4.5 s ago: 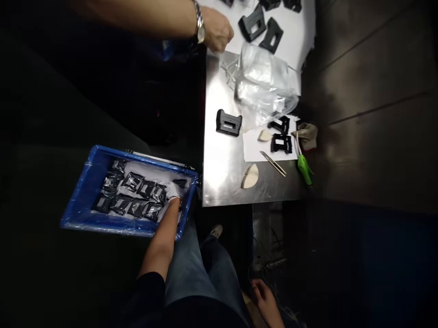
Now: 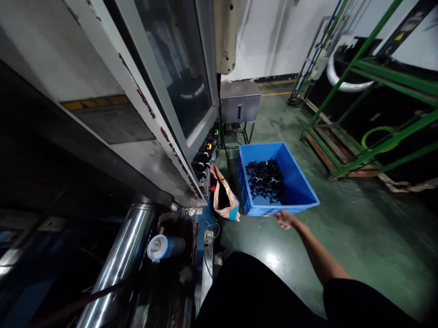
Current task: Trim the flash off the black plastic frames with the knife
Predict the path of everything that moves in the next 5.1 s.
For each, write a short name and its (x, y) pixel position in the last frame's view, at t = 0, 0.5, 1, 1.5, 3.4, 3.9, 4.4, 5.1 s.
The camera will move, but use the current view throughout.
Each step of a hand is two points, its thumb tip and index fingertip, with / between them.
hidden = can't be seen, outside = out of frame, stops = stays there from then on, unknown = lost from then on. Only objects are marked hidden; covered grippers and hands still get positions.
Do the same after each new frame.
right hand: (271, 213)/(276, 218) (229, 240)/(233, 241) outside unknown

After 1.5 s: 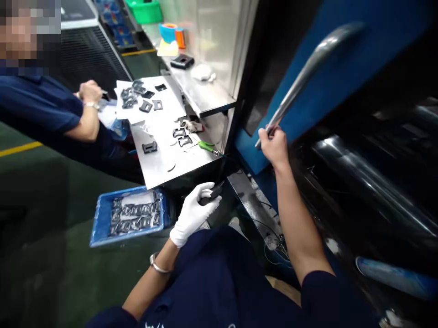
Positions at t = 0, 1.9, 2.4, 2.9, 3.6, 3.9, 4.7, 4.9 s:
black plastic frame: (211, 193) (227, 178) (224, 179) (181, 170) (142, 145) (135, 134) (175, 140) (176, 142)
slim trimming knife: hidden (184, 151) (184, 151) (184, 151) (179, 150) (183, 144) (201, 142) (201, 143)
blue sliding machine door with steel handle: (311, 77) (311, 143) (311, 143) (311, 143) hidden hidden hidden hidden
left hand: (221, 199)/(214, 185) (232, 183)/(235, 173) (228, 183)/(227, 175) (186, 168)/(185, 176) (151, 147)/(150, 151) (142, 139)/(138, 142) (167, 137)/(165, 145) (168, 140)/(166, 145)

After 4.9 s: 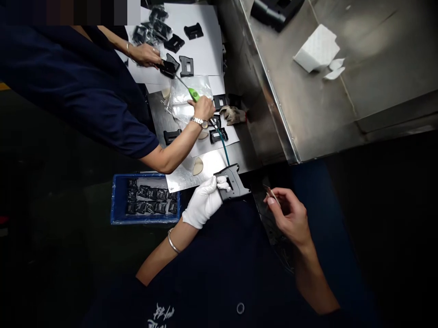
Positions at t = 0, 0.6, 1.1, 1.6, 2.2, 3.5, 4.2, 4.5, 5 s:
black plastic frame: (232, 182) (227, 175) (227, 175) (229, 180) (232, 180) hidden (215, 185) (217, 186) (218, 190)
slim trimming knife: (271, 194) (244, 191) (242, 193) (250, 185) (258, 176) (237, 188) (247, 170) (246, 181) (245, 187)
left hand: (219, 176)/(217, 183) (226, 189)/(226, 189) (229, 190)/(227, 191) (229, 195)/(230, 197) (235, 197)/(230, 191) unknown
right hand: (268, 200)/(268, 195) (240, 191)/(245, 195) (235, 193)/(243, 197) (243, 182)/(252, 190) (243, 180)/(241, 174) (226, 189)/(235, 197) (240, 169)/(245, 179) (240, 179)/(245, 192) (242, 189)/(243, 197)

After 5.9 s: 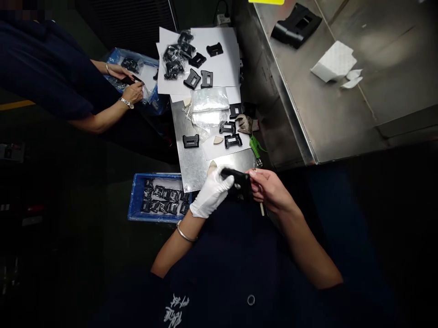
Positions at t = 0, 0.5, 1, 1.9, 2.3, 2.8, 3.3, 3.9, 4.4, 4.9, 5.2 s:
black plastic frame: (237, 180) (231, 182) (238, 181) (236, 182) (236, 182) (236, 180) (235, 178) (236, 178) (234, 174) stops
slim trimming knife: (261, 200) (270, 174) (265, 171) (263, 175) (262, 176) (262, 177) (261, 177) (251, 180) (270, 170) (267, 166) (264, 156)
left hand: (236, 176)/(233, 169) (237, 189)/(232, 176) (243, 185)/(235, 181) (245, 186)/(233, 182) (244, 184)/(233, 183) (245, 183)/(232, 182) (244, 181)/(231, 179) (242, 179)/(232, 178) (242, 178)/(230, 176) stops
right hand: (247, 172)/(250, 183) (249, 182)/(248, 178) (262, 178)/(263, 174) (254, 181)/(262, 182) (255, 182)/(262, 183) (255, 183)/(264, 186) (255, 184)/(260, 184) (249, 185)/(242, 177) (256, 174)/(255, 172) (257, 169)/(254, 169) (265, 169)/(271, 174)

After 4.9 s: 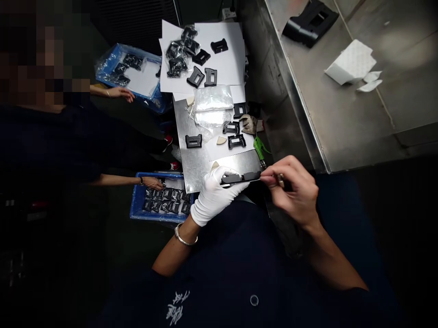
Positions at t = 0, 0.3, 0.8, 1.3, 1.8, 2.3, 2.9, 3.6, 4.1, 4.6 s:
black plastic frame: (240, 178) (238, 179) (239, 177) (236, 179) (241, 180) (239, 178) (223, 179) (220, 171) (213, 170) (210, 197)
slim trimming knife: (280, 180) (284, 176) (283, 175) (265, 165) (269, 167) (277, 166) (248, 160) (244, 160) (247, 156) (247, 156)
green air blow gun: (259, 148) (259, 148) (259, 148) (259, 148) (259, 148) (259, 148) (259, 148) (259, 148) (257, 144) (252, 190)
left hand: (249, 183)/(237, 180) (248, 184)/(233, 181) (249, 184)/(236, 180) (247, 179)/(235, 179) (251, 182)/(240, 181) (251, 183)/(237, 180) (232, 179)/(222, 181) (226, 171)/(217, 174) (220, 170)/(209, 173) (212, 197)/(209, 195)
right hand: (265, 177)/(262, 178) (272, 175)/(278, 180) (268, 177)/(269, 175) (245, 172)/(250, 174) (248, 170)/(258, 178) (257, 172)/(257, 177) (242, 161)/(243, 164) (244, 162)/(243, 160) (258, 153)/(262, 146) (250, 197)/(260, 197)

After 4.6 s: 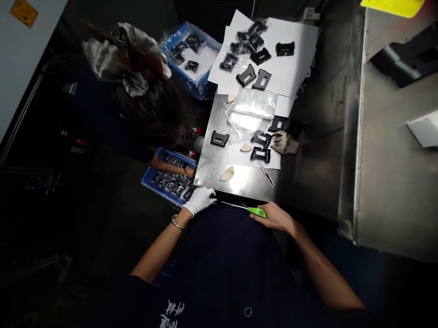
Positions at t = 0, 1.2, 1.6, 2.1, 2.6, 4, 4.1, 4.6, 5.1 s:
black plastic frame: (214, 198) (204, 205) (203, 205) (197, 211) (205, 203) (193, 159) (188, 160) (188, 152) (191, 155)
green air blow gun: (257, 212) (237, 209) (237, 209) (237, 213) (261, 190) (275, 166) stops
left hand: (216, 199)/(214, 195) (205, 212)/(205, 209) (205, 211)/(203, 208) (200, 199)/(198, 205) (207, 195)/(208, 200) (170, 160)/(181, 154) (168, 161)/(180, 155) (170, 153)/(183, 155) (174, 158)/(181, 153)
right hand: (252, 216)/(262, 221) (238, 214)/(248, 215) (238, 211)/(248, 211) (237, 215)/(249, 216) (256, 190)/(262, 194) (242, 134)/(242, 129) (243, 130)/(243, 124) (244, 134)/(249, 126) (234, 133)/(237, 133)

